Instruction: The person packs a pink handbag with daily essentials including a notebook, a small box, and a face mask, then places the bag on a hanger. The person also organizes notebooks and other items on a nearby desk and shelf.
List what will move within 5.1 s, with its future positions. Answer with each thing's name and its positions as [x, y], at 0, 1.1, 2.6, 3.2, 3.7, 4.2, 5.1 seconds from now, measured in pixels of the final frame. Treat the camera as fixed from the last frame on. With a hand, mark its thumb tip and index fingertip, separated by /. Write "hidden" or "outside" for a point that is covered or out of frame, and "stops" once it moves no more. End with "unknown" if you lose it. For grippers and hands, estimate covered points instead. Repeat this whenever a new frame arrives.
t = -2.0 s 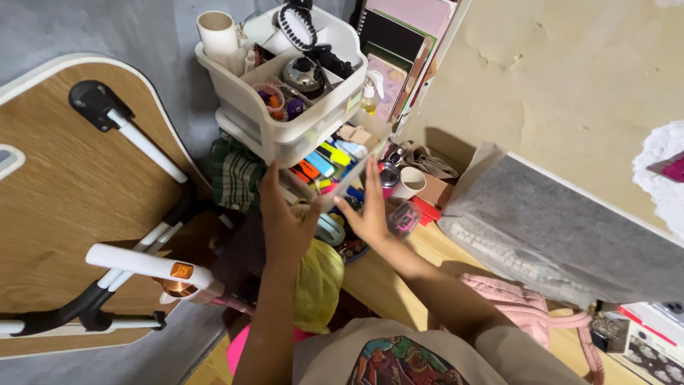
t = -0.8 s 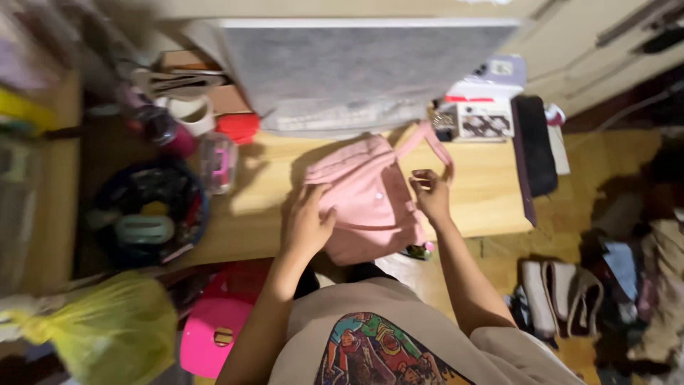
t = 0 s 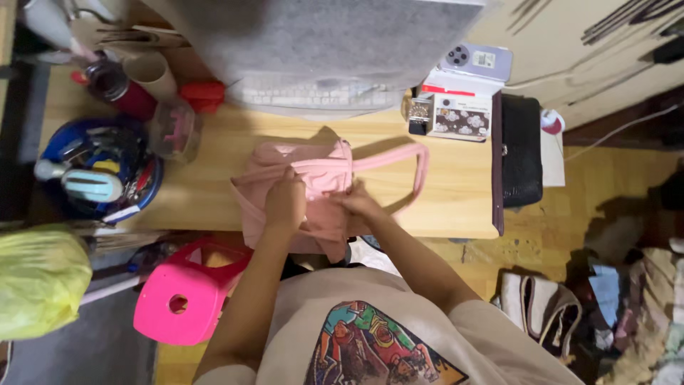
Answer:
pink handbag: [299, 198] [360, 199] [299, 194] [302, 179] [289, 175] stops
small light blue booklet: hidden hidden [369, 179] [339, 146] [176, 108] outside outside
left hand: [298, 189]/[303, 175] [348, 211]/[351, 170] [262, 184]/[242, 137] [292, 176]/[296, 154] [147, 116]/[150, 107] outside [39, 162]/[41, 161]
right hand: [334, 194]/[338, 184] [373, 198]/[372, 191] [386, 170]/[384, 171] [357, 131]/[352, 122] [195, 117]/[196, 83] outside [50, 33]/[52, 23]

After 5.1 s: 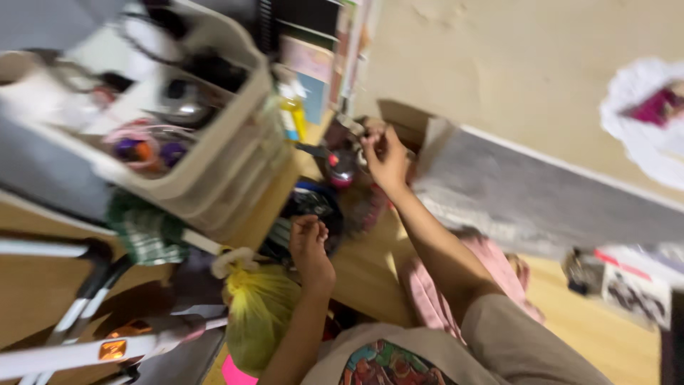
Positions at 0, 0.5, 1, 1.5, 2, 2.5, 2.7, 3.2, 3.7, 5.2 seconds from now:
pink handbag: [465, 283] [468, 291] [464, 286] [469, 289] [460, 288] [463, 296] [455, 293] [465, 293] [488, 310] [487, 301]
left hand: [314, 220]/[315, 220] [472, 312]/[473, 286] [460, 310]/[474, 295] [472, 314]/[487, 305] [468, 315]/[480, 298] [470, 321]/[472, 308] [470, 319]/[471, 308] [477, 310]/[477, 302] [492, 309]/[490, 306] [499, 318]/[504, 314]
right hand: [367, 139]/[372, 134] [514, 312]/[512, 303] [451, 275]/[447, 260] [447, 267]/[445, 255] [431, 268]/[430, 258] [507, 335]/[513, 328] [501, 335]/[498, 335] [490, 310]/[484, 309] [521, 309]/[517, 303] [517, 308]/[514, 302]

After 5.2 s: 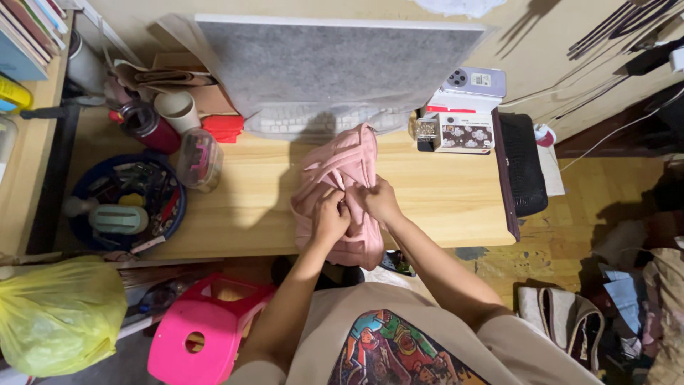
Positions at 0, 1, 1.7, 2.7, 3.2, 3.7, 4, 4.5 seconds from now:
pink handbag: [340, 192] [338, 192] [342, 194] [340, 191] [351, 167] [380, 163] [378, 162] [379, 154]
left hand: [341, 203]/[344, 198] [337, 193]/[335, 191] [344, 195]/[342, 192] [351, 198]/[350, 195] [303, 155]/[290, 139] [311, 156]/[309, 144] [309, 160]/[310, 141] [314, 145]/[314, 140]
right hand: [356, 187]/[355, 182] [348, 189]/[365, 198] [356, 188]/[371, 187] [353, 188]/[367, 189] [363, 167]/[353, 150] [326, 158]/[321, 141] [313, 153]/[307, 137] [318, 146]/[322, 138]

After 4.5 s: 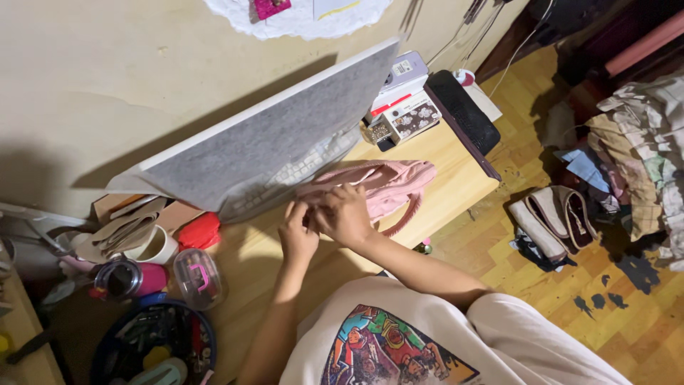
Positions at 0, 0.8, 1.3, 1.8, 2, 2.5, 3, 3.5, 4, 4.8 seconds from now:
pink handbag: [374, 190] [349, 207] [358, 216] [382, 213] [386, 216] [388, 219] [385, 226] [376, 228] [377, 227] [359, 186]
blue and white packet: hidden hidden hidden hidden hidden hidden [388, 204] [387, 198] [386, 192] [427, 214]
left hand: [312, 211]/[309, 208] [289, 217]/[287, 217] [340, 222]/[329, 212] [362, 218]/[350, 219] [361, 215]/[354, 220] [363, 209]/[353, 221] [373, 206]/[367, 195] [378, 202]/[371, 200] [366, 189]/[361, 188] [417, 209]/[434, 201]
right hand: [319, 213]/[318, 204] [380, 205]/[372, 189] [391, 205]/[381, 199] [402, 231]/[388, 206] [414, 240]/[408, 230] [416, 208]/[402, 196] [407, 200]/[393, 195] [392, 195]/[388, 191] [411, 197]/[398, 191] [443, 197]/[427, 187]

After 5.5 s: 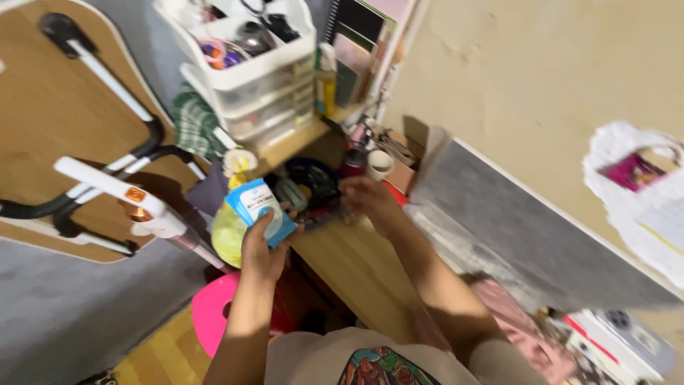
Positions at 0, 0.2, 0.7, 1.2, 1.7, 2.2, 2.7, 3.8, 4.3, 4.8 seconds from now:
clear plastic drawer with cards and packets: [267, 89] [267, 89] [263, 84] [276, 82] [223, 53] stops
blue and white packet: [262, 212] [232, 206] [205, 181] [220, 140] [258, 118] [255, 104] [245, 90] hidden hidden hidden
blue and white packet: hidden hidden hidden hidden [220, 145] [198, 144] [229, 117] [239, 95] [239, 95] hidden
blue and white packet: hidden hidden hidden hidden hidden hidden [215, 147] [235, 135] [294, 111] [259, 109]
blue and white packet: hidden hidden hidden hidden hidden hidden hidden [195, 142] [198, 140] [216, 133]
left hand: [270, 214]/[278, 204] [237, 207]/[246, 196] [204, 181]/[216, 173] [216, 147]/[229, 134] [227, 149]/[235, 142] [205, 153]/[214, 141] [221, 144]/[227, 135] [225, 146]/[228, 138] [202, 142]/[210, 135] [214, 138]/[213, 130]
right hand: [351, 192]/[343, 185] [302, 127]/[295, 126] [290, 82]/[290, 94] [324, 120]/[325, 135] [267, 121]/[273, 117] [256, 105]/[273, 95] [249, 120]/[246, 117] [245, 112]/[248, 108] [295, 95]/[295, 87] [242, 85]/[258, 84]

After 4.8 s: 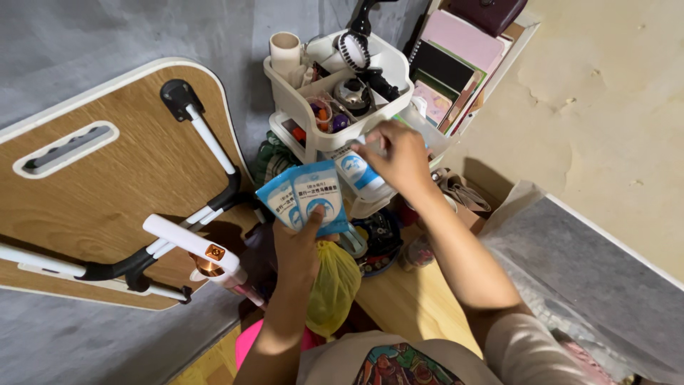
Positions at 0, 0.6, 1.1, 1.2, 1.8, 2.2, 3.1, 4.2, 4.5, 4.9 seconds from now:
pink handbag: [582, 366] [582, 366] [582, 366] [582, 366] [582, 366] [582, 366] [582, 366] outside outside outside
blue and white packet: [320, 199] [384, 164] [359, 169] [356, 171] hidden hidden hidden hidden hidden hidden
blue and white packet: [281, 203] [285, 201] [299, 203] [303, 203] [366, 164] [360, 166] [345, 162] hidden hidden hidden
left hand: [320, 207]/[316, 196] [288, 202]/[298, 190] [300, 208]/[302, 197] [305, 205]/[308, 195] [311, 202]/[308, 199] [308, 205]/[304, 201] [371, 230]/[368, 225] outside outside/[557, 383] outside/[595, 380]
right hand: [354, 152]/[372, 150] [397, 155]/[396, 148] [353, 148]/[369, 142] [358, 156]/[359, 152] [386, 159]/[386, 153] [370, 149]/[376, 141] [414, 223]/[440, 203] outside outside outside

